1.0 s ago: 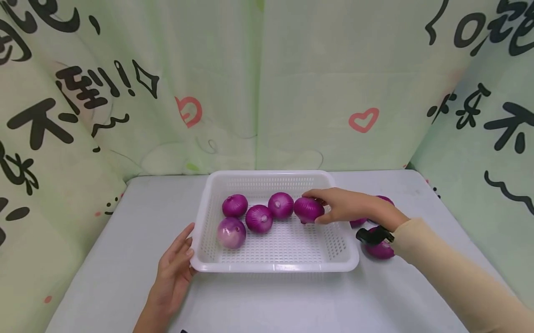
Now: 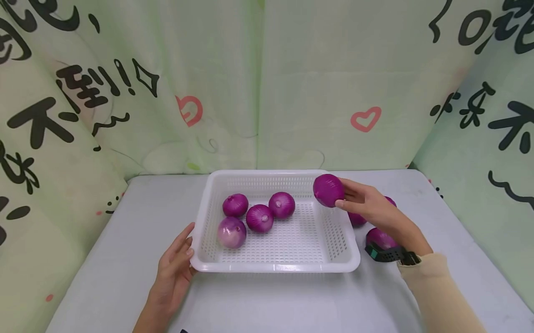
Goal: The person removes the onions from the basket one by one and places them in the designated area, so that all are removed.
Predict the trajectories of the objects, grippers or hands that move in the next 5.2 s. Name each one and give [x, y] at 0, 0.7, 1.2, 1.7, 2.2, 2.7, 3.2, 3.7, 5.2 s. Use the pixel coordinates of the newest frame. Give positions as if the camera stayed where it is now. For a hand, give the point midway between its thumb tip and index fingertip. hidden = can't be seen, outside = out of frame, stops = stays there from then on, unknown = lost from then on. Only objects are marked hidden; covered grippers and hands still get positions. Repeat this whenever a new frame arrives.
purple onion: [329, 191] [363, 186] [381, 193] [399, 194] [408, 203] [416, 212] [410, 218] [408, 220] [402, 221]
right hand: [339, 191] [371, 188] [389, 197] [409, 197] unknown

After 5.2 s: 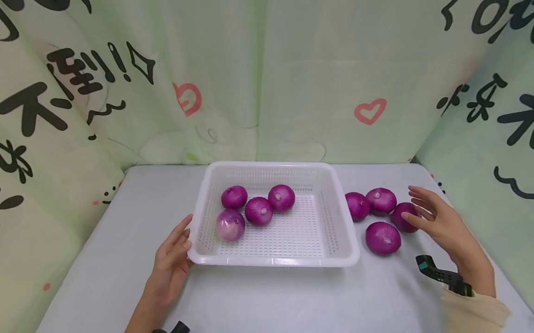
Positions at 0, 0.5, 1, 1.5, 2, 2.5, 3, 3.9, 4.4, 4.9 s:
right hand: [409, 199] [391, 197] [363, 185] [326, 172] [303, 178] [293, 185] [292, 189] [290, 199] stops

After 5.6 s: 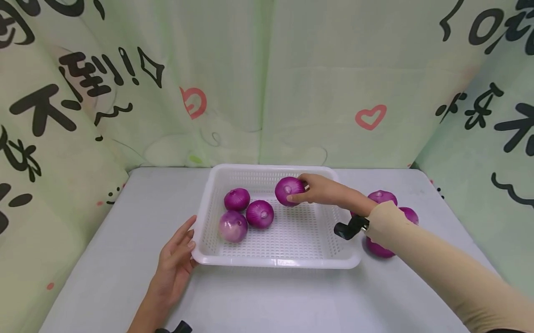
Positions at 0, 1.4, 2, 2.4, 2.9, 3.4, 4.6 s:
purple onion: [290, 191] [347, 152] [355, 163] [354, 174] [357, 185] stops
right hand: [298, 193] [353, 154] [363, 164] [362, 173] [364, 184] [366, 185] [358, 162]

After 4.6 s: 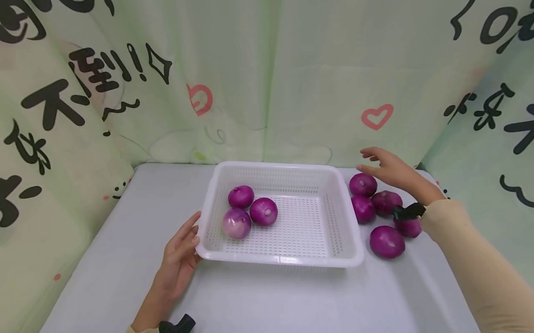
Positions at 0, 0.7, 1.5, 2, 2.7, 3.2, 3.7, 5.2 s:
purple onion: [264, 212] [264, 212] [264, 212] [264, 212] [264, 212] [263, 212] [263, 212] [307, 194]
right hand: [363, 162] [332, 161] [290, 189] [277, 202] [270, 210] [267, 212] [267, 213] [308, 194]

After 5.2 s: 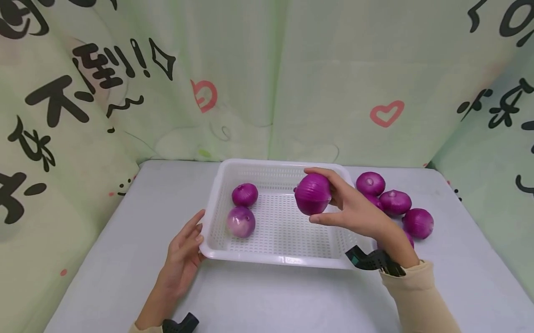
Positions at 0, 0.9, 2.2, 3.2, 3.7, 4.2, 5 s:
purple onion: [313, 194] [382, 196] [465, 208] [458, 227] [453, 228] stops
right hand: [314, 194] [381, 195] [460, 204] [462, 221] [458, 221] [460, 221] [465, 219]

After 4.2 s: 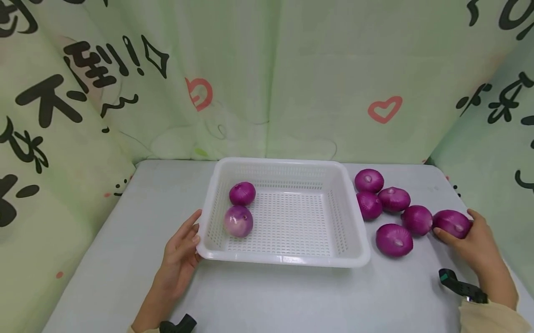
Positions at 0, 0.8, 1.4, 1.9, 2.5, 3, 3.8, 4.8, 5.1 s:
right hand: [459, 217] [464, 215] [463, 197] [428, 197] [382, 188] [330, 187] [276, 185] [255, 193] [255, 193]

